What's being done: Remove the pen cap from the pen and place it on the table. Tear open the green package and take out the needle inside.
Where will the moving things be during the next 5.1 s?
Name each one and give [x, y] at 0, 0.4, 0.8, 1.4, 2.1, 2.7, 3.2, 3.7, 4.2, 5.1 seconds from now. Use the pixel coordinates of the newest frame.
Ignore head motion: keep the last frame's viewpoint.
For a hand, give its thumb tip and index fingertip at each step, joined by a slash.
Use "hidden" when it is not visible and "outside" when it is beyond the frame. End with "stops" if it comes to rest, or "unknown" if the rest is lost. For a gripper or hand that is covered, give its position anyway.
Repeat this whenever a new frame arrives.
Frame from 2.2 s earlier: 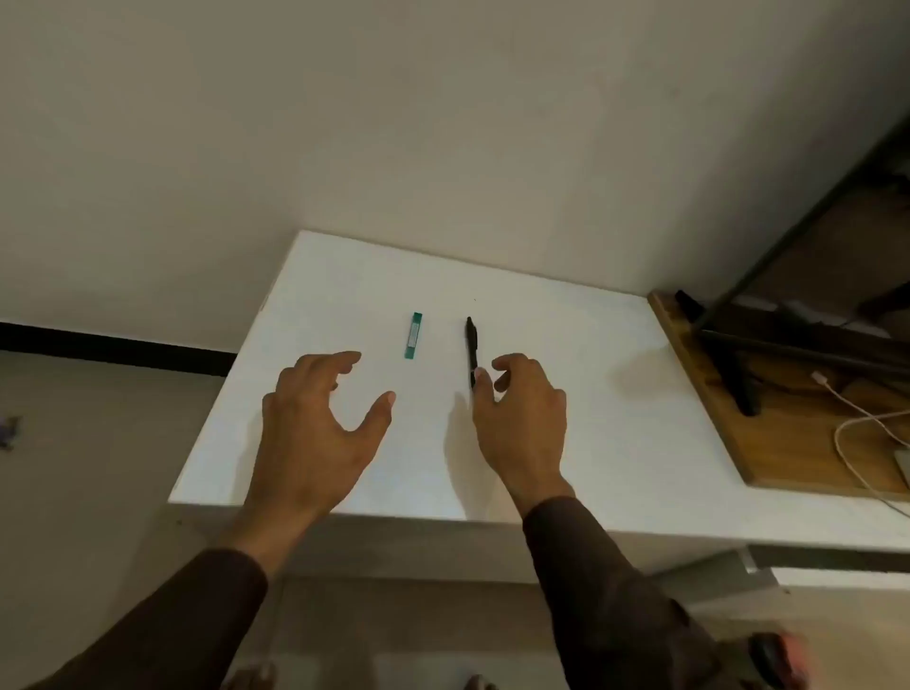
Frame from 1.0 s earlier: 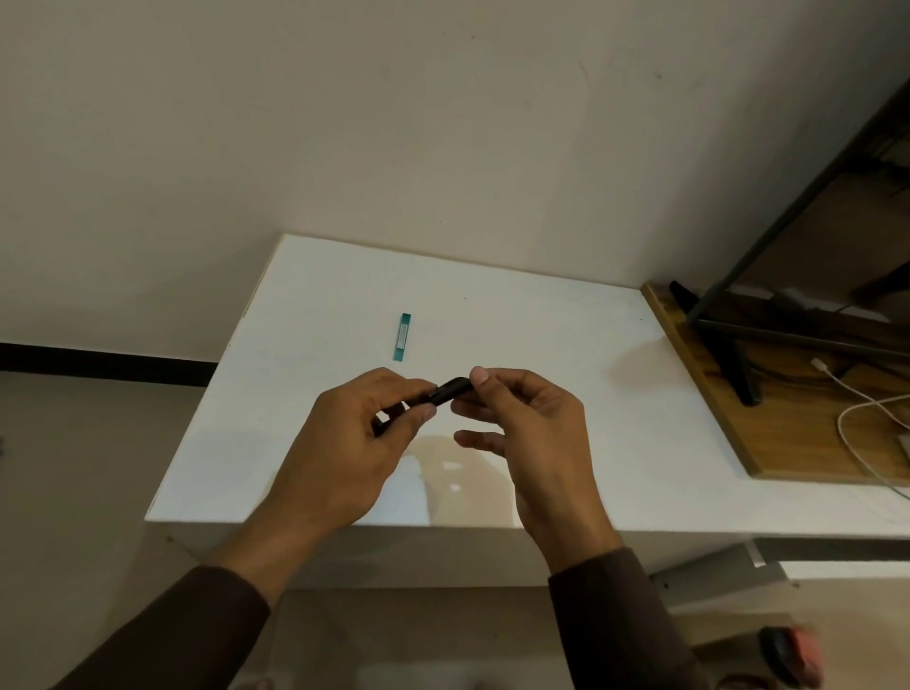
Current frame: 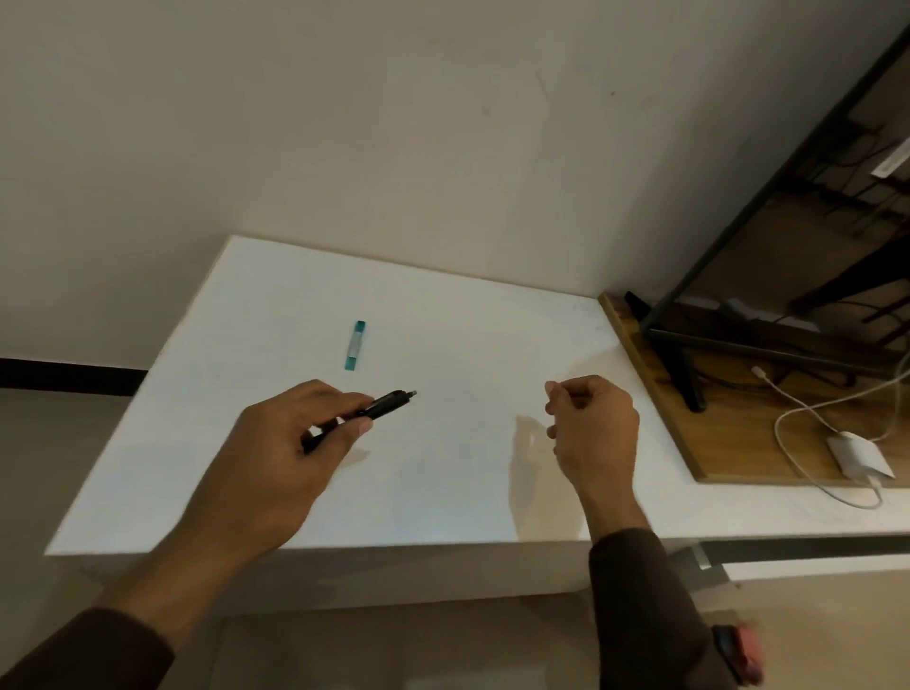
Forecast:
black mechanical pencil: [338, 424] [329, 417] [312, 410] [309, 417] [319, 421] [402, 395] [455, 403] [448, 377] stops
small black pencil cap: [556, 391] [551, 400] [546, 408] stops
tiny grey eraser plug: [414, 393] [400, 385] [393, 376] [452, 363] [543, 410] [554, 429] stops
translucent green lead case: [354, 346] [354, 346] [354, 346] [354, 346] [354, 346] [354, 346] [354, 346] [359, 340] [398, 416] [399, 437]
small dark green case cap: [360, 324] [360, 324] [360, 324] [360, 324] [360, 324] [360, 324] [360, 324] [368, 327] [410, 388] [340, 395]
left hand: [363, 420]/[381, 403] [351, 414]/[368, 396] [340, 402]/[350, 381] [341, 406]/[354, 388] [342, 409]/[349, 390] [344, 392]/[318, 355] [329, 418]/[311, 402] [363, 338]/[347, 348] [388, 422]/[381, 409] [330, 386]/[337, 388]
right hand: [554, 381]/[552, 390] [545, 393]/[560, 394] [405, 370]/[395, 369] [459, 358]/[445, 360] [551, 410]/[554, 400] [409, 404]/[414, 408] [453, 406]/[463, 419] [486, 375]/[499, 381] [396, 393]/[382, 387] [387, 413]/[384, 403]

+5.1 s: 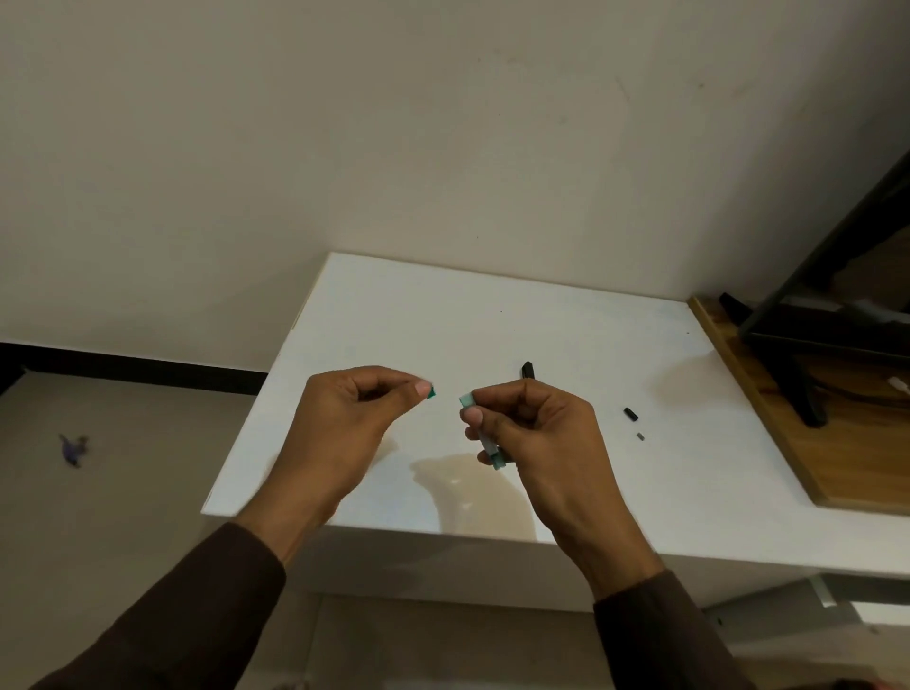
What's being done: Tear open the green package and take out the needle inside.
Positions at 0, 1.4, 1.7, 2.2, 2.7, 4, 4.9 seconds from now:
translucent green lead case: [483, 432] [504, 408] [487, 411] [488, 411] [509, 404] [486, 409] [353, 370]
small dark green case cap: [429, 391] hidden hidden hidden hidden hidden [382, 414]
thin needle-like pencil lead: hidden hidden hidden hidden [469, 398] [458, 362] [364, 416]
left hand: [420, 383]/[426, 385] [460, 413]/[473, 410] [470, 421]/[483, 421] [466, 422]/[480, 420] [455, 396]/[465, 399] [435, 334]/[439, 340] [351, 372]/[357, 374]
right hand: [472, 410]/[469, 400] [488, 404]/[474, 389] [489, 411]/[468, 397] [489, 410]/[468, 397] [494, 401]/[482, 392] [488, 395]/[474, 383] [434, 390]/[426, 386]

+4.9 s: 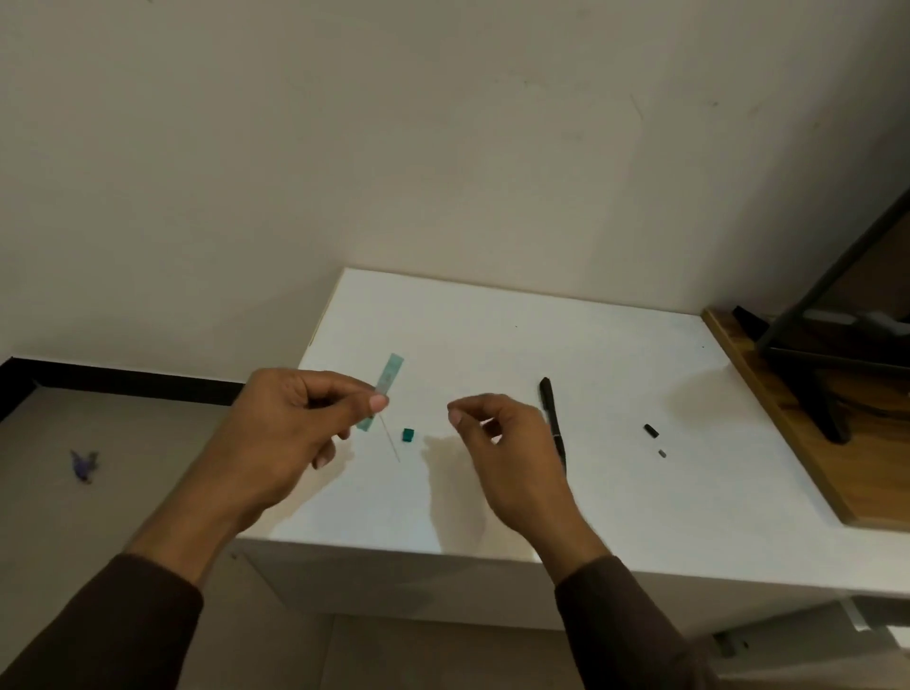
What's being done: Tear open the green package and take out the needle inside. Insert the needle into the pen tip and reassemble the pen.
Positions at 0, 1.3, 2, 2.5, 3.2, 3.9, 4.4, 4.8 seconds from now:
translucent green lead case: [380, 391] [428, 414] [432, 418] [425, 419] [410, 391] [427, 387] stops
small dark green case cap: [408, 435] [452, 378] [457, 393] [446, 391] [427, 368] stops
thin needle-like pencil lead: [390, 437] [429, 465] [428, 468] [428, 465] [380, 437] [429, 456] [512, 466] [570, 444]
left hand: [378, 393]/[382, 394] [425, 423]/[431, 430] [425, 427]/[427, 434] [426, 423]/[428, 431] [367, 400]/[369, 411] [422, 407]/[428, 422] [506, 411]/[511, 432] [579, 396]/[552, 415]
right hand: [456, 408]/[447, 404] [457, 380]/[454, 376] [464, 390]/[458, 385] [455, 395]/[452, 380] [426, 378]/[427, 397] [434, 436]/[431, 416] [520, 450]/[504, 427] [620, 421]/[622, 410]

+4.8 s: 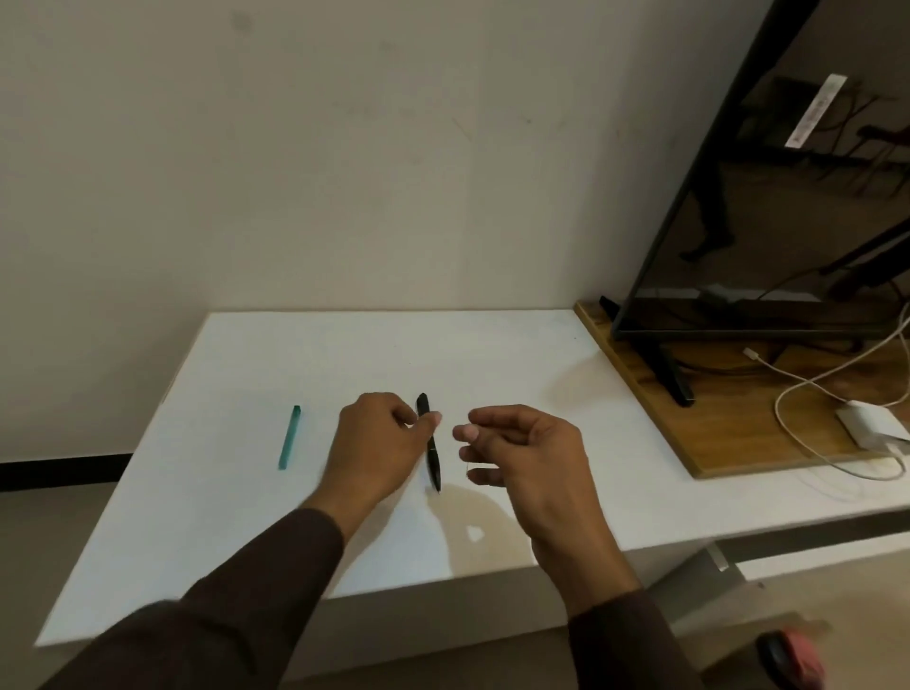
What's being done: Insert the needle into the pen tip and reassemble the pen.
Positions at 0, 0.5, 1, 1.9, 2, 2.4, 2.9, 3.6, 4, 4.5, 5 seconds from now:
black mechanical pencil: [431, 444] [398, 459] [319, 484] [303, 475] [303, 476] [307, 477] [305, 476] stops
tiny grey eraser plug: [531, 448] [531, 448] [531, 448] [531, 448] [531, 448] [531, 448] [531, 448] [531, 448] [533, 446] [536, 445] [395, 394]
thin needle-like pencil lead: [417, 461] [482, 422] [386, 402] [377, 395] [375, 396] [373, 402] [364, 410] hidden hidden hidden hidden
left hand: [441, 408]/[421, 431] [407, 423]/[395, 447] [329, 466]/[340, 450] [319, 463]/[334, 446] [320, 464]/[335, 445] [321, 465]/[336, 445] [319, 464]/[339, 444] [315, 465]/[334, 446] [312, 469]/[328, 455] [317, 469]/[331, 456] [311, 462]/[326, 448]
right hand: [466, 428]/[469, 417] [501, 396]/[506, 389] [409, 383]/[425, 373] [395, 378]/[413, 369] [394, 379]/[413, 369] [390, 383]/[407, 370] [377, 393]/[380, 384] [371, 407]/[358, 406] [446, 405]/[438, 396] [539, 440]/[539, 436] [404, 392]/[390, 387]

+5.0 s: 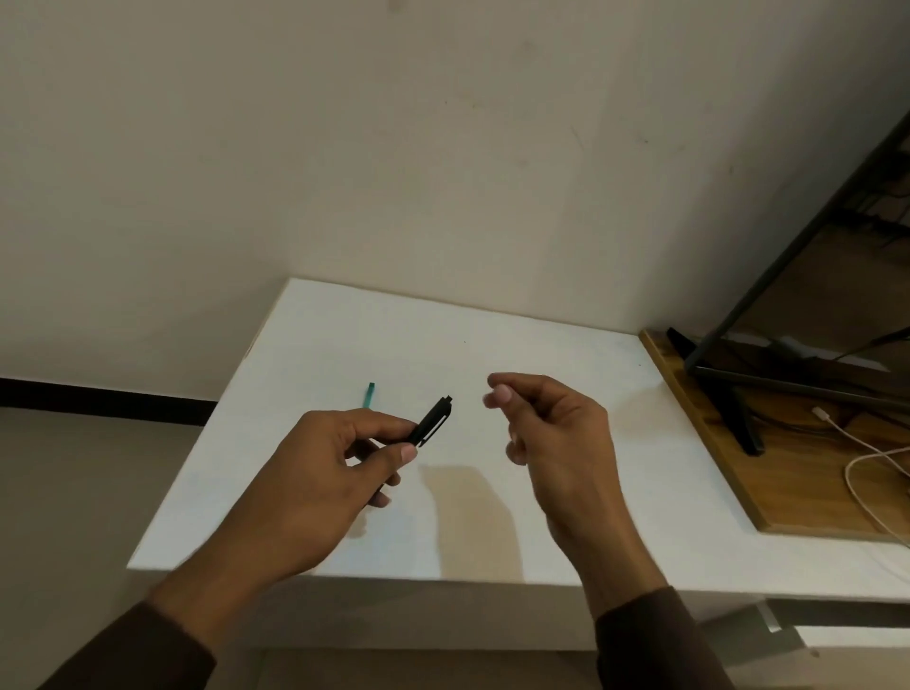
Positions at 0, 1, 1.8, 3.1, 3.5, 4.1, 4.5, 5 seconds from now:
black mechanical pencil: [398, 458] [400, 457] [400, 459] [385, 453] [385, 450] [391, 448] [397, 442] [504, 416]
small black pencil cap: [591, 446] [591, 446] [591, 446] [476, 389] [457, 386] [450, 401] [457, 393] [557, 357]
tiny grey eraser plug: [495, 390] [457, 399] [458, 411] [440, 397] [440, 396] hidden hidden hidden
left hand: [408, 441]/[425, 431] [411, 447]/[433, 433] [404, 447]/[428, 436] [390, 441]/[413, 429] [388, 441]/[412, 428] [389, 440]/[412, 427] [397, 436]/[420, 426] [371, 403]/[383, 407]
right hand: [501, 389]/[491, 382] [466, 398]/[447, 399] [461, 419]/[444, 416] [482, 385]/[473, 365] [472, 385]/[462, 372] [454, 393]/[424, 400] [458, 389]/[420, 405] [563, 348]/[522, 376]

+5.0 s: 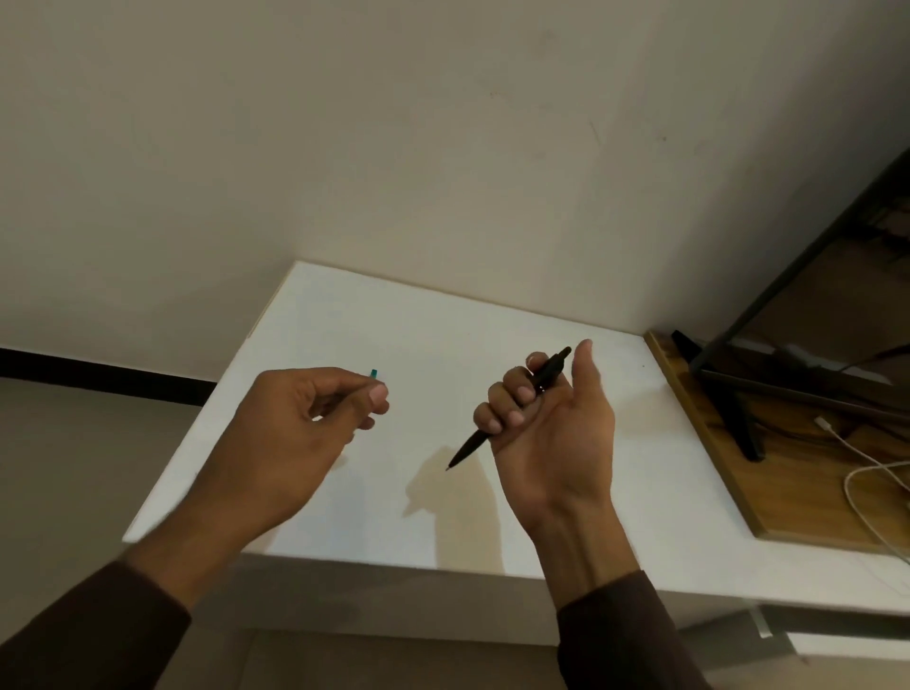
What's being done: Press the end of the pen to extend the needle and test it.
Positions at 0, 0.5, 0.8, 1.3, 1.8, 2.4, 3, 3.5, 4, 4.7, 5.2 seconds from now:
black mechanical pencil: [509, 408] [538, 400] [552, 398] [558, 397] [562, 395] [559, 399] [558, 404] [559, 405] [562, 405] stops
small black pencil cap: [566, 351] [611, 358] [629, 361] [639, 359] [645, 359] [639, 363] [635, 367] [636, 366] [638, 366] [645, 369] [645, 370]
left hand: [376, 388]/[388, 394] [382, 398]/[395, 403] [385, 405]/[397, 403] [388, 409]/[399, 408] [398, 414]/[401, 407] [411, 483]/[398, 451] [426, 490]/[408, 445] stops
right hand: [573, 342]/[529, 369] [614, 349]/[574, 387] [628, 350]/[591, 385] [637, 348]/[602, 385] [642, 349]/[606, 387] [637, 351]/[602, 388] [633, 357]/[602, 394] [634, 356]/[601, 395] [639, 357]/[603, 395] [642, 357]/[609, 397] [644, 359]/[610, 401]

